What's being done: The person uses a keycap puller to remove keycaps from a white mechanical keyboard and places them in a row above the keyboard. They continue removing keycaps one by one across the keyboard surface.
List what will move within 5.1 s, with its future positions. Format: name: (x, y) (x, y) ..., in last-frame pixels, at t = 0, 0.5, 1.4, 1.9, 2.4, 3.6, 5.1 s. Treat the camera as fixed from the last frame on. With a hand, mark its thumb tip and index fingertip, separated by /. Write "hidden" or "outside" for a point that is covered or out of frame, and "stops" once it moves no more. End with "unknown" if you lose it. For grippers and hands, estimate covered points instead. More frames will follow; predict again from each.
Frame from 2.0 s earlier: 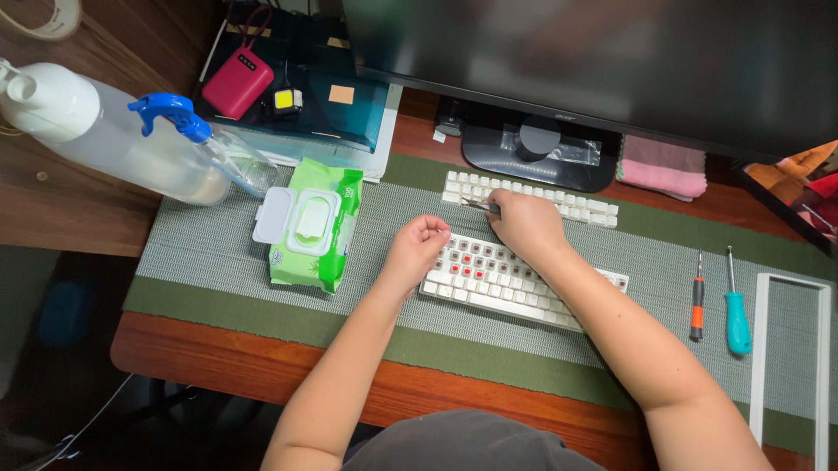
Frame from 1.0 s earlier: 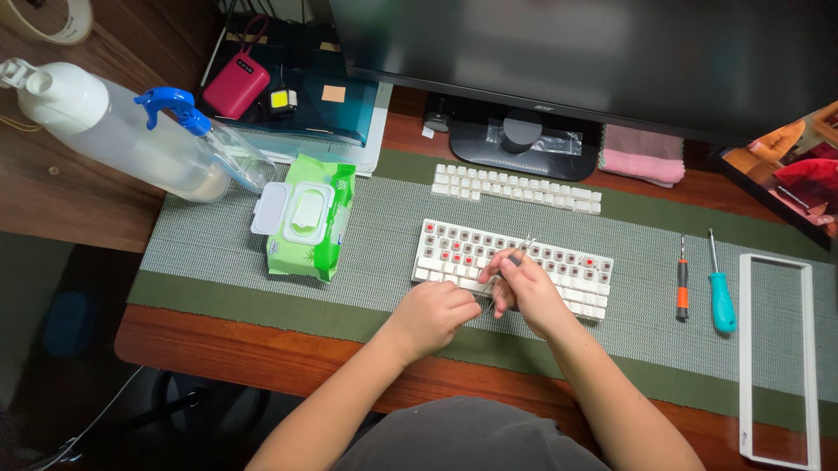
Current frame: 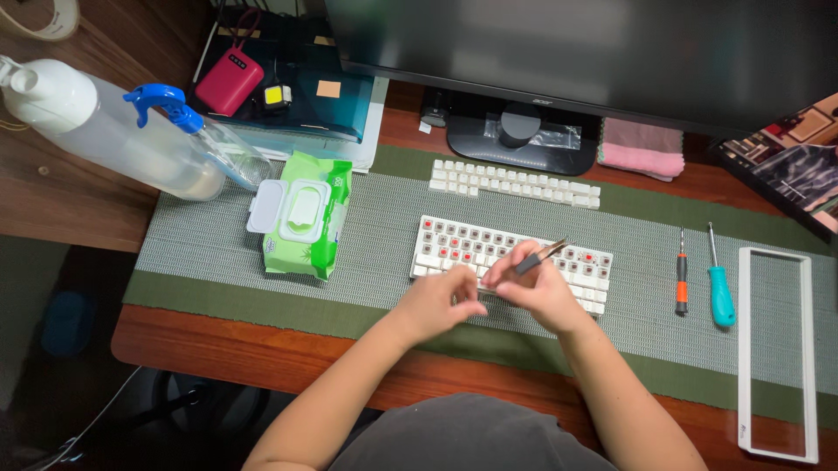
keycap puller: (528, 263) (499, 257) (488, 269) (492, 276) (509, 264) (489, 194) (543, 275)
white keycap: hidden hidden hidden (461, 262) (471, 259) hidden (482, 194)
left hand: (482, 312)/(470, 293) (467, 284)/(462, 261) (470, 281)/(475, 259) (460, 262)/(456, 249) (467, 264)/(466, 268) (445, 239)/(447, 232) (494, 307)/(488, 302)
right hand: (500, 289)/(514, 263) (483, 271)/(485, 255) (479, 277)/(477, 261) (471, 277)/(474, 265) (493, 259)/(487, 252) (487, 201)/(490, 190) (513, 312)/(525, 282)

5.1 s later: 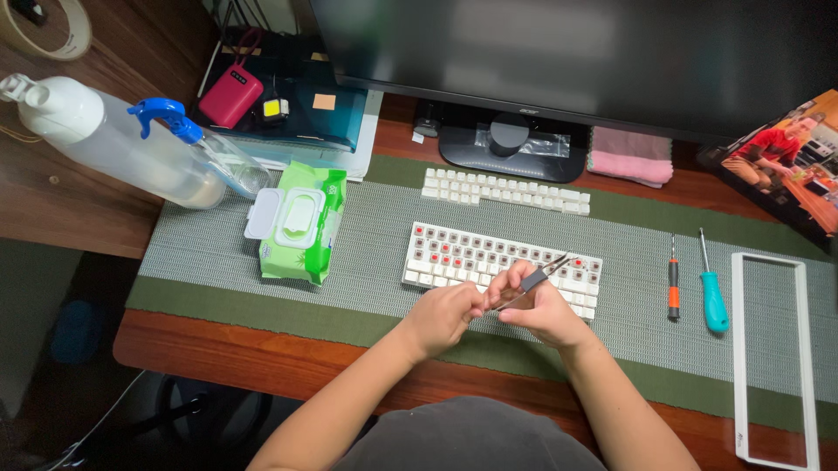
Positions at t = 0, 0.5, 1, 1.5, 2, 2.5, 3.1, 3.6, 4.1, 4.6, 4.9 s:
keycap puller: (532, 280) (508, 261) (491, 264) (488, 270) (495, 275) (492, 294) (504, 278) (493, 206) (533, 205) (535, 243) (531, 250)
white keycap: hidden hidden hidden hidden (477, 272) (467, 275) (478, 264) (481, 232) (484, 201) stops
left hand: (483, 312)/(478, 306) (466, 278)/(465, 269) (471, 285)/(471, 267) (470, 283)/(474, 264) (470, 281)/(469, 264) (474, 276)/(463, 276) (474, 271)/(475, 269) (454, 260)/(460, 250) (467, 268)/(472, 254) (483, 299)/(490, 294) (482, 286)/(478, 284)
right hand: (502, 316)/(514, 286) (491, 274)/(492, 260) (486, 276)/(480, 262) (481, 277)/(482, 264) (481, 278)/(482, 264) (476, 297)/(478, 278) (485, 276)/(488, 259) (491, 211)/(493, 203) (530, 192)/(517, 210) (529, 239)/(515, 254) (508, 278)/(510, 257)

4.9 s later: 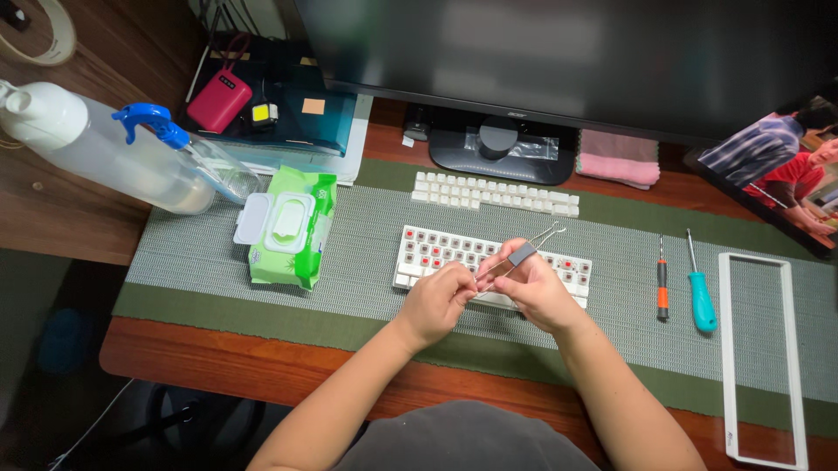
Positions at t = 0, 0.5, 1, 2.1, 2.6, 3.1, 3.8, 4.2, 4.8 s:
keycap puller: (521, 254) (514, 264) (502, 272) (498, 278) (489, 295) (517, 282) (497, 211) (498, 209) (534, 254)
white keycap: hidden hidden hidden hidden (461, 266) (477, 274) hidden hidden (486, 207)
left hand: (473, 290)/(469, 288) (471, 289)/(472, 268) (474, 302)/(469, 272) (471, 297)/(479, 270) (462, 274)/(456, 269) (473, 278)/(474, 281) (449, 257)/(456, 249) (453, 259)/(460, 249) (482, 297)/(487, 287)
right hand: (499, 281)/(500, 260) (493, 279)/(497, 265) (490, 287)/(490, 272) (484, 282)/(485, 268) (470, 291)/(469, 273) (493, 282)/(490, 268) (490, 216)/(495, 208) (491, 215)/(497, 209) (548, 234)/(527, 248)

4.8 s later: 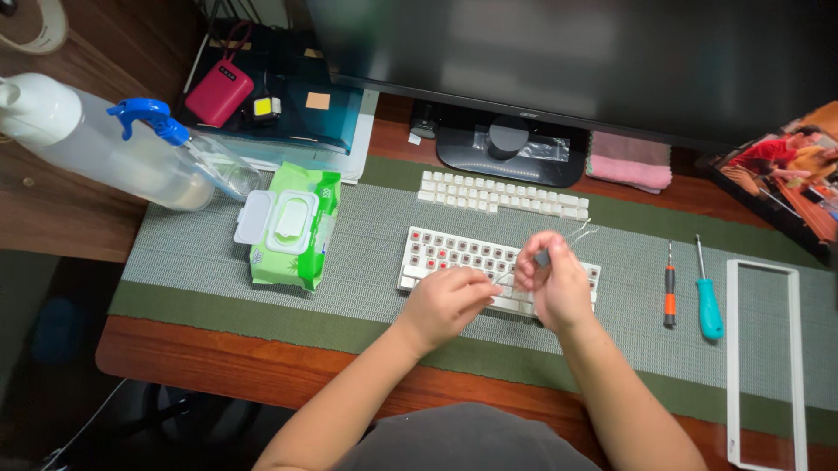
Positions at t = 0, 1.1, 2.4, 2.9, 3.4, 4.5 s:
keycap puller: (542, 256) (524, 284) (513, 283) (516, 289) (523, 294) (518, 282)
left hand: (489, 301)/(495, 291) (479, 332)/(480, 333) (474, 336)/(473, 332) (473, 335)/(472, 332) (488, 341)/(479, 328) (496, 304)/(500, 277)
right hand: (557, 236)/(534, 251) (508, 309)/(510, 287) (498, 301)/(501, 289) (501, 305)/(503, 292) (506, 316)/(513, 296) (508, 293)/(510, 276)

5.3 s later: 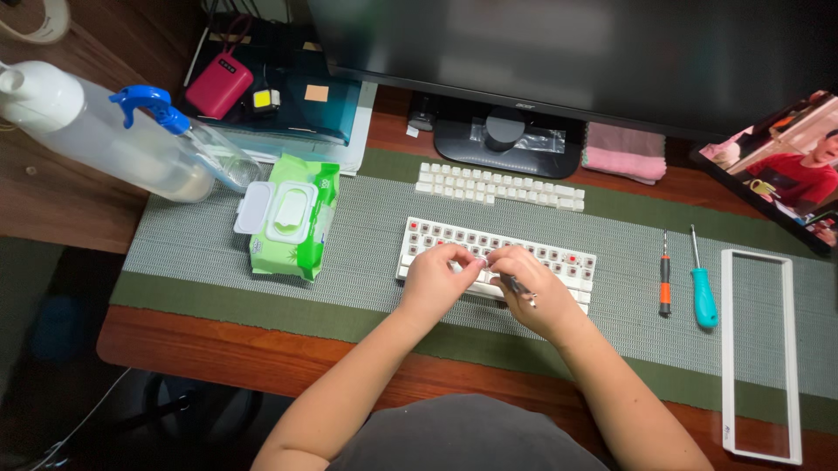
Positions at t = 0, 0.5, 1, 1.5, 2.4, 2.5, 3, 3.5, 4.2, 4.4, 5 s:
keycap puller: (513, 284) (513, 280) (513, 198) (512, 193) (542, 240) (542, 240) (556, 243) (569, 245) (533, 261) (528, 263) (527, 268)
white keycap: (483, 262) (484, 264) hidden hidden (505, 195) stops
left hand: (479, 265)/(470, 259) (477, 264)/(476, 269) (463, 242)/(470, 235) (469, 238)/(475, 233) (496, 291)/(501, 288) (492, 290)/(500, 288) (497, 284)/(508, 277) (510, 278)/(512, 273) (499, 279)/(500, 265) (499, 277)/(500, 265) (504, 285)/(513, 265)
right hand: (494, 280)/(494, 269) (494, 281)/(498, 260) (510, 204)/(515, 195) (507, 200)/(516, 193) (534, 242)/(522, 254) (533, 242)/(522, 255) (548, 244)/(534, 251) (535, 281)/(546, 253) (523, 276)/(522, 260) (520, 276)/(519, 261) (516, 276)/(520, 263)

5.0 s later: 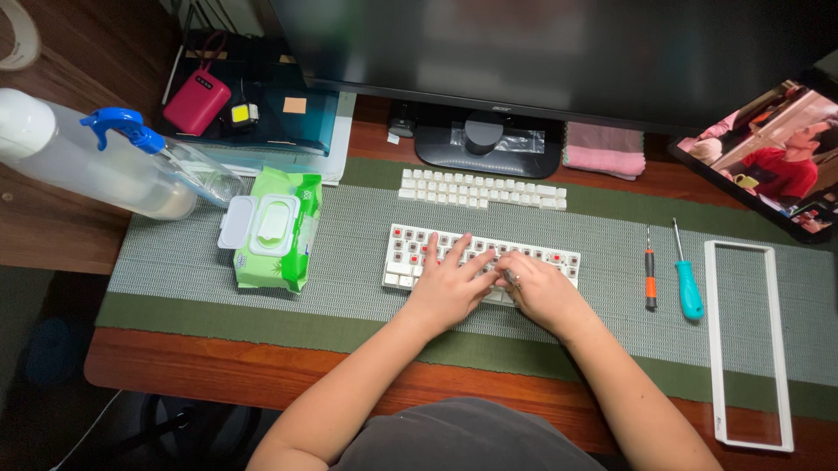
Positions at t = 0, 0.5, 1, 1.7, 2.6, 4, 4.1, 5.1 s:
keycap puller: (508, 275) (514, 279) (505, 292) (503, 278) (517, 200) (526, 254) (524, 254) (521, 263)
white keycap: hidden hidden (478, 262) (481, 265) (493, 203) stops
left hand: (487, 292)/(495, 272) (490, 287)/(498, 264) (480, 271)/(469, 269) (475, 269)/(474, 271) (468, 280)/(465, 257) (481, 305)/(483, 304) (480, 307)/(479, 307) (486, 319)/(479, 319)
right hand: (498, 283)/(501, 270) (500, 287)/(502, 268) (486, 281)/(488, 267) (484, 279)/(490, 263) (508, 203)/(516, 195) (513, 254)/(509, 263) (513, 257)/(507, 264) (510, 265)/(504, 274)

